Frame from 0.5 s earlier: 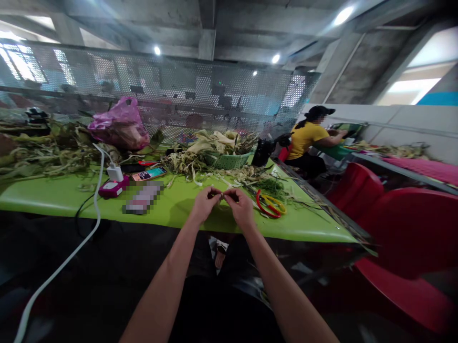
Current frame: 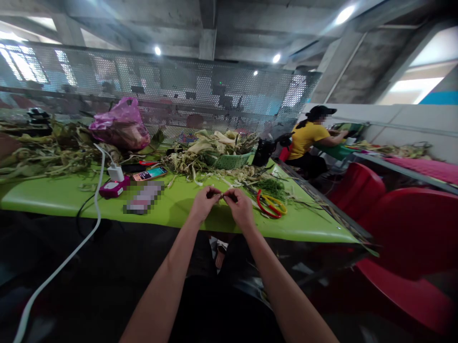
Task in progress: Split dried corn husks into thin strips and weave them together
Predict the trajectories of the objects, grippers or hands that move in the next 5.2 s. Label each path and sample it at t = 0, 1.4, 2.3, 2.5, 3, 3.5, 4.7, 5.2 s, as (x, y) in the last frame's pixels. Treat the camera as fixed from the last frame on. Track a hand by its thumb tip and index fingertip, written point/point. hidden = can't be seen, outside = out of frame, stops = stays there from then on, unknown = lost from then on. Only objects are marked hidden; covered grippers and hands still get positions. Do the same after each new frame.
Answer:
right hand: (226, 197)/(225, 196) (226, 196)/(225, 196) (232, 196)/(231, 198) (233, 196)/(232, 197) (230, 194)/(230, 190) (227, 195)/(227, 195) (226, 195)/(227, 193) (229, 192)/(233, 184)

